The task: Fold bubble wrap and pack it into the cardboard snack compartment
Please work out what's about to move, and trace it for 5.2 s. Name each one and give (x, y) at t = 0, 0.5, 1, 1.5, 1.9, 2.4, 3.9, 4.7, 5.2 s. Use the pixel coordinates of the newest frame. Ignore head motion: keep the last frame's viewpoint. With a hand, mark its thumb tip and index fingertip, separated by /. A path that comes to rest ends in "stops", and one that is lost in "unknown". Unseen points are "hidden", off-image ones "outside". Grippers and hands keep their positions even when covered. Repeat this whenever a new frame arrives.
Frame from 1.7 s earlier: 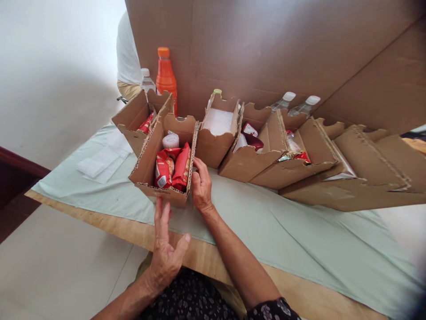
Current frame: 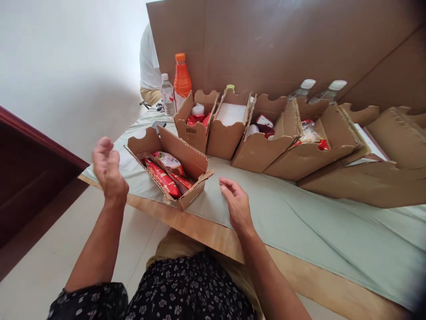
cardboard box with red and white snack packets: (169, 169) (236, 163) (260, 167) stops
bubble wrap sheet: (130, 147) (130, 147) (135, 137) (149, 136) (227, 210) (236, 230) (237, 236) (236, 232) (240, 223)
left hand: (117, 151)/(114, 144) (183, 164)/(192, 157) (144, 140)/(135, 127) (128, 128)/(128, 126) (182, 181)/(175, 177) (203, 207)/(197, 192) (213, 231)/(223, 219) (208, 261)/(221, 226) (201, 219)/(206, 213)

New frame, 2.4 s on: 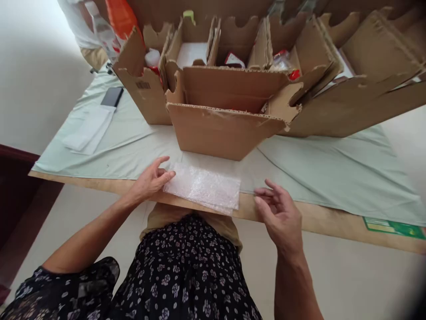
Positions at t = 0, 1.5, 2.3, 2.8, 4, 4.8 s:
bubble wrap sheet: (203, 185) (202, 190) (209, 187) (209, 176) (211, 173) (209, 183)
left hand: (176, 173)/(171, 160) (190, 193)/(199, 180) (190, 220)/(199, 187) (177, 185)/(182, 178) (213, 203)/(218, 181) (184, 176)/(182, 176)
right hand: (254, 196)/(260, 179) (224, 183)/(219, 166) (256, 212)/(252, 193) (242, 191)/(241, 186) (237, 179)/(234, 170) (241, 184)/(243, 177)

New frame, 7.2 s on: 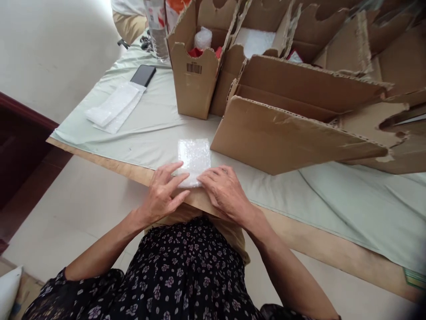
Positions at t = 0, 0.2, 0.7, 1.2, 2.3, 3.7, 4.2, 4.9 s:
cardboard box with red and white snack packets: (300, 116) (300, 116) (300, 116) (300, 116) (300, 116) (300, 116) (290, 131) (262, 124)
bubble wrap sheet: (194, 162) (198, 171) (198, 170) (200, 171) outside (313, 132) stops
left hand: (185, 186)/(189, 176) (183, 185)/(188, 181) (190, 177)/(192, 167) (184, 176)/(180, 171) (267, 132)/(306, 99) (257, 129)/(286, 106) (253, 152)/(238, 122) (226, 151)/(205, 114)
right hand: (205, 183)/(196, 184) (202, 183)/(194, 182) (206, 182)/(200, 177) (212, 169)/(205, 169) outside (379, 109)/(357, 110) (313, 172)/(302, 168) (293, 186)/(307, 163)

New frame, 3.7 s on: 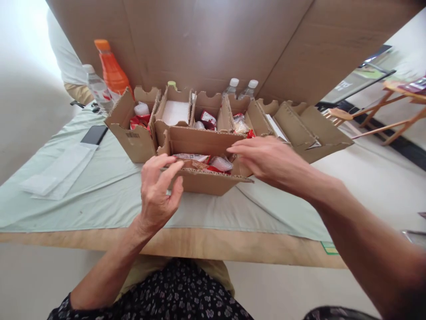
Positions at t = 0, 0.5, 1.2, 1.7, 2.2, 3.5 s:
cardboard box with red and white snack packets: (203, 164) (206, 169) (176, 176) (136, 182) (60, 176) (95, 130)
left hand: (177, 178)/(183, 165) (185, 191)/(173, 168) (156, 201)/(136, 175) (117, 223)/(86, 202) (96, 221)/(42, 213) (134, 176)/(136, 177)
right hand: (236, 154)/(229, 154) (229, 194)/(228, 189) (210, 213)/(218, 191) (171, 200)/(177, 182) (108, 170)/(111, 155) (130, 225)/(131, 217)

